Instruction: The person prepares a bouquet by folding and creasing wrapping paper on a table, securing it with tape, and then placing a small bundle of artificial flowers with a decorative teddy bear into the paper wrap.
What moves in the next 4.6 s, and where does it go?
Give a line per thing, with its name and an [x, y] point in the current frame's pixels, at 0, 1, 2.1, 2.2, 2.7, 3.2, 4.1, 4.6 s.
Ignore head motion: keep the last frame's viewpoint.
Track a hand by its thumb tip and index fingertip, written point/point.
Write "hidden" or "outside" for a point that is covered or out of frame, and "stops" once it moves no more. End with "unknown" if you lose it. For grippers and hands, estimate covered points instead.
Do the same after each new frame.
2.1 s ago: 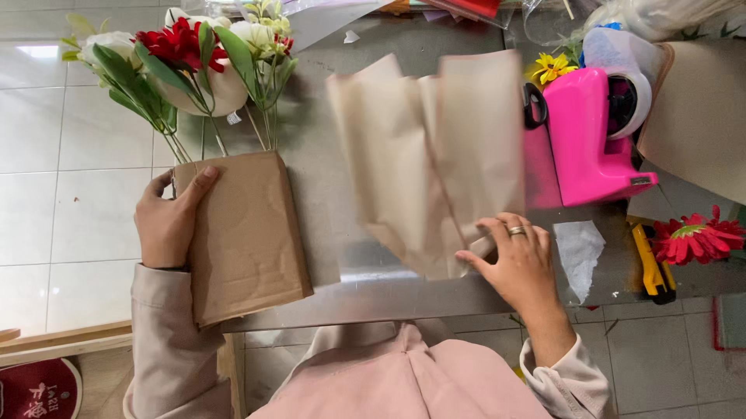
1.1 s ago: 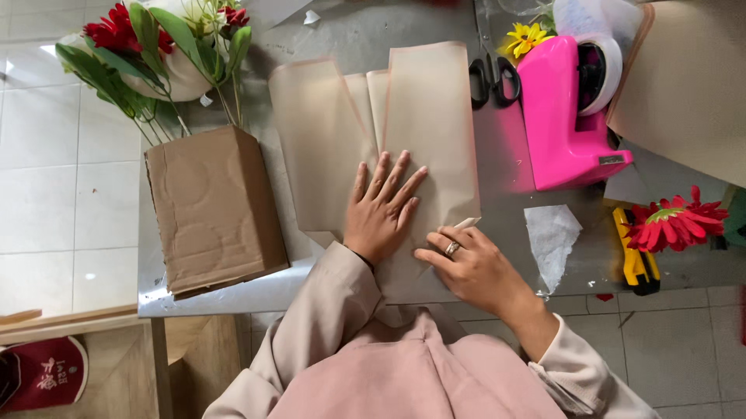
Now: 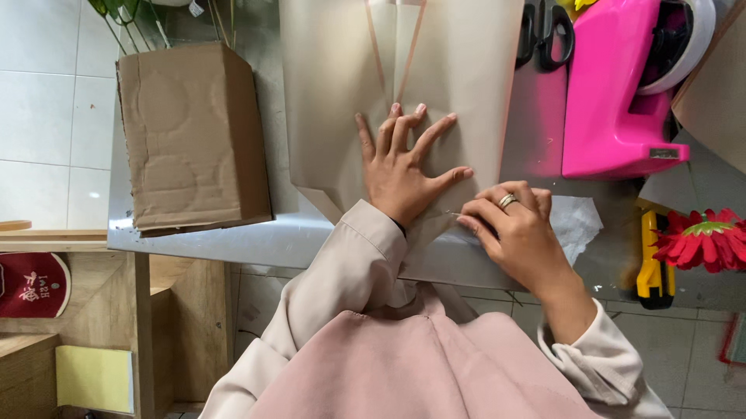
beige wrapping paper sheet: [396, 111] [393, 135] [386, 132] [388, 133] [375, 143] [375, 137] [393, 121] [401, 131]
left hand: [471, 173]/[452, 117] [471, 159]/[450, 105] [357, 238]/[361, 204] [362, 243]/[360, 215] [356, 260]/[352, 256] [367, 269]/[374, 263] [371, 209]/[359, 169] [378, 180]/[368, 136]
right hand: [461, 218]/[466, 214] [431, 247]/[437, 243] [450, 239]/[448, 214] [450, 231]/[451, 211] [402, 154]/[393, 126] [402, 153]/[392, 125] [443, 157]/[438, 114] [411, 156]/[402, 120]

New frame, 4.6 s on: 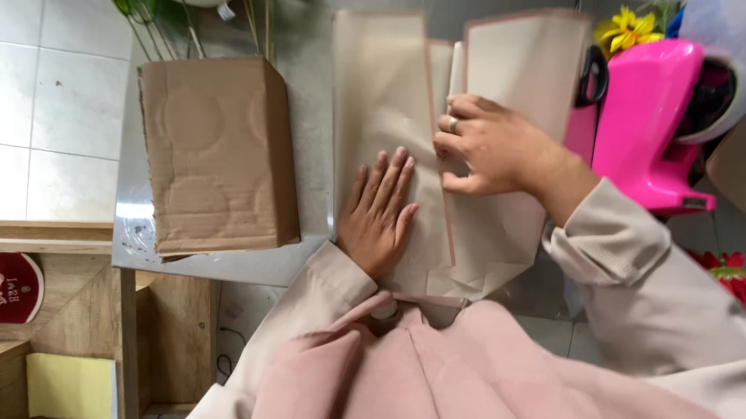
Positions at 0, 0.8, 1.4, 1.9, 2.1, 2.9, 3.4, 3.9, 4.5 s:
beige wrapping paper sheet: [443, 157] [492, 166] [497, 195] [389, 252] [378, 221] [525, 253] [546, 246] [510, 181] [550, 199]
left hand: [418, 207]/[412, 161] [472, 194]/[444, 154] [376, 350]/[408, 346] [204, 413]/outside [115, 367]/[137, 396] [184, 355]/[205, 380] [400, 303]/[394, 159] [328, 88]/[300, 3] [536, 276]/[511, 292]
right hand: [446, 181]/[440, 144] [478, 199]/[485, 202] [534, 131]/[531, 141] [543, 105]/[534, 105] [564, 107]/[562, 87] [565, 403]/[481, 286] [464, 358]/[442, 293] [521, 298]/[514, 256] [551, 271]/[541, 259]

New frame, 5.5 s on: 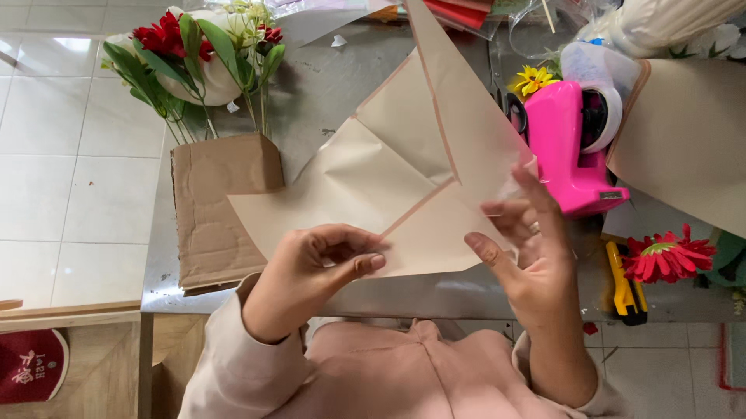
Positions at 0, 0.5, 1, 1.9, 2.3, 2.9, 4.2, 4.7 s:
beige wrapping paper sheet: [402, 175] [395, 183] [395, 183] [394, 195] [412, 187] [448, 182] [390, 167] [358, 145]
left hand: [381, 261]/[386, 249] [403, 268]/[404, 274] [318, 180]/[365, 174] [362, 289]/[357, 286] [319, 261]/[319, 262] [311, 181]/[304, 161] [401, 254]/[392, 257] [322, 199]/[314, 200]
right hand: [471, 241]/[516, 171] [416, 273]/[444, 224] [374, 270]/[389, 221] [364, 319]/[366, 272] [607, 310]/[591, 302] [510, 278]/[511, 274] [474, 248]/[479, 261] [590, 264]/[589, 282]

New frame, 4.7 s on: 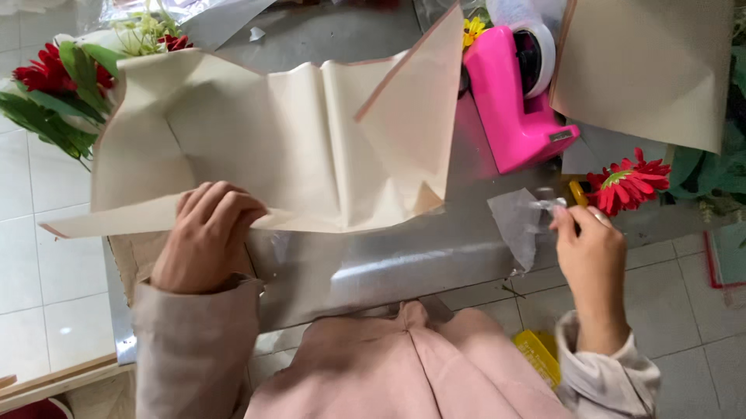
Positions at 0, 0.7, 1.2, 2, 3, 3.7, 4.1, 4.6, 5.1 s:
beige wrapping paper sheet: [286, 145] [292, 152] [291, 179] [323, 167] [327, 165] [305, 167] stops
piece of clear tape: hidden hidden [424, 223] [426, 245] [526, 177] [409, 286] [416, 256] [416, 256] [416, 305]
left hand: [266, 210]/[258, 213] [308, 245]/[299, 181] [390, 247]/[379, 261] [386, 243]/[375, 251] [381, 247]/[380, 256] [396, 260]/[426, 244] [416, 277]/[407, 230] [400, 260]/[407, 259] [429, 316]/[432, 273]
right hand: [556, 211]/[559, 228] [421, 216]/[423, 213] [433, 231]/[438, 231] [420, 252]/[434, 217] [536, 189]/[531, 184] [404, 321]/[395, 297] [417, 282]/[424, 255] [454, 323]/[420, 255] [425, 328]/[422, 317]

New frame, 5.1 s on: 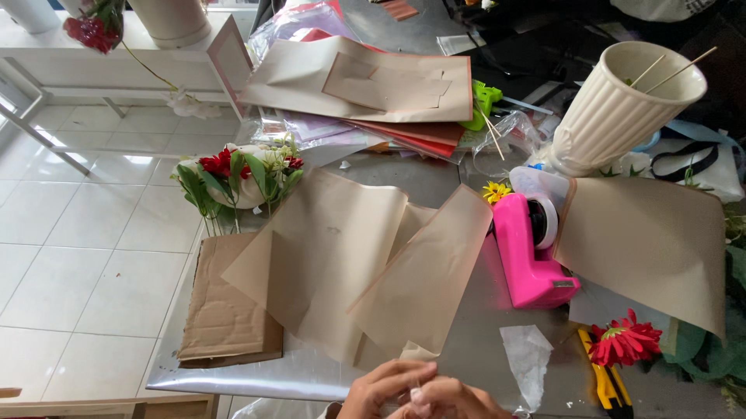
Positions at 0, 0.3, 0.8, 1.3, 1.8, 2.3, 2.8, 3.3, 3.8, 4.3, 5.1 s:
piece of clear tape: [416, 393] [406, 382] [357, 352] [326, 348] [336, 366] [369, 391] [315, 369] hidden hidden hidden hidden
left hand: [424, 404]/[435, 369] [406, 394]/[410, 369] [327, 364]/[333, 355] [327, 348]/[335, 350] [339, 376]/[348, 379] [328, 349]/[390, 385] [304, 310]/[345, 314] outside/[385, 364] outside [378, 356]/[368, 361] [383, 342]/[381, 336]
right hand: [420, 418]/[419, 407] outside/[402, 403] [396, 364]/[381, 340] [351, 359]/[333, 336] [328, 401]/[317, 366] [380, 407]/[378, 387] outside/[311, 389] [473, 404]/[471, 378] outside outside/[509, 410] [410, 360]/[420, 360]

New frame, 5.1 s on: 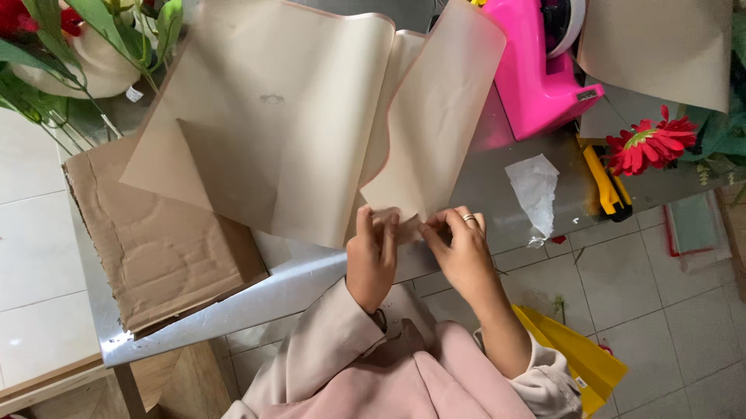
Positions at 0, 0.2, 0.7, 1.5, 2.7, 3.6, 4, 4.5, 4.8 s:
beige wrapping paper sheet: [321, 122] [321, 122] [351, 116] [337, 121] [332, 130] [330, 121] [355, 140] [351, 182] [348, 181]
left hand: [390, 220]/[385, 215] [393, 235]/[388, 217] [400, 229]/[385, 231] [401, 224]/[386, 213] [380, 217]/[376, 215] [414, 239]/[405, 250] [405, 242]/[421, 212] [399, 218]/[399, 208] [384, 209]/[376, 181]
right hand: [422, 230]/[432, 226] [425, 229]/[429, 227] [425, 247]/[424, 247] [415, 244]/[426, 245] [475, 272]/[474, 265] [549, 268]/[565, 252] [460, 246]/[502, 199] [407, 204]/[401, 155] [417, 227]/[400, 168]

